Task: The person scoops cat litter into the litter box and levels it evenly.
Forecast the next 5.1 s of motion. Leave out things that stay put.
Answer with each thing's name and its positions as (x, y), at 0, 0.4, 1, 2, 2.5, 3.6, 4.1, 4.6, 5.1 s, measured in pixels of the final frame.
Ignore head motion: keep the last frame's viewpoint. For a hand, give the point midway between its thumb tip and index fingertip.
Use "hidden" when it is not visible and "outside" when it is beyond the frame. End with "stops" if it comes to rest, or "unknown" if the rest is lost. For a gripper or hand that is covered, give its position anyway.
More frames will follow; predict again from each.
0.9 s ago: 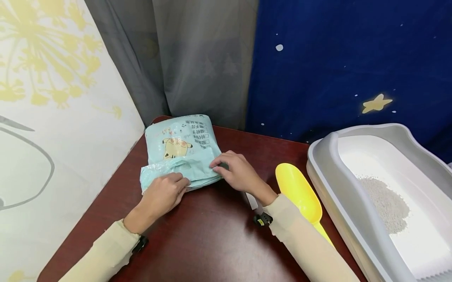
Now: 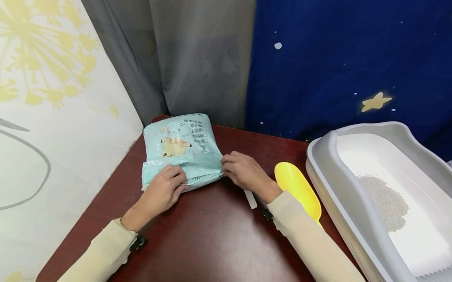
white sealing clip: (248, 193) (248, 193) (248, 193) (245, 188) (247, 178) (208, 183) (202, 183) (199, 183) (198, 183)
left hand: (182, 186) (183, 187) (186, 178) (187, 178) (187, 178) (187, 178) (187, 179) (187, 180) (185, 185)
right hand: (218, 173) (217, 171) (226, 165) (246, 181) (248, 174) (220, 175) (217, 177) (213, 177) (212, 177)

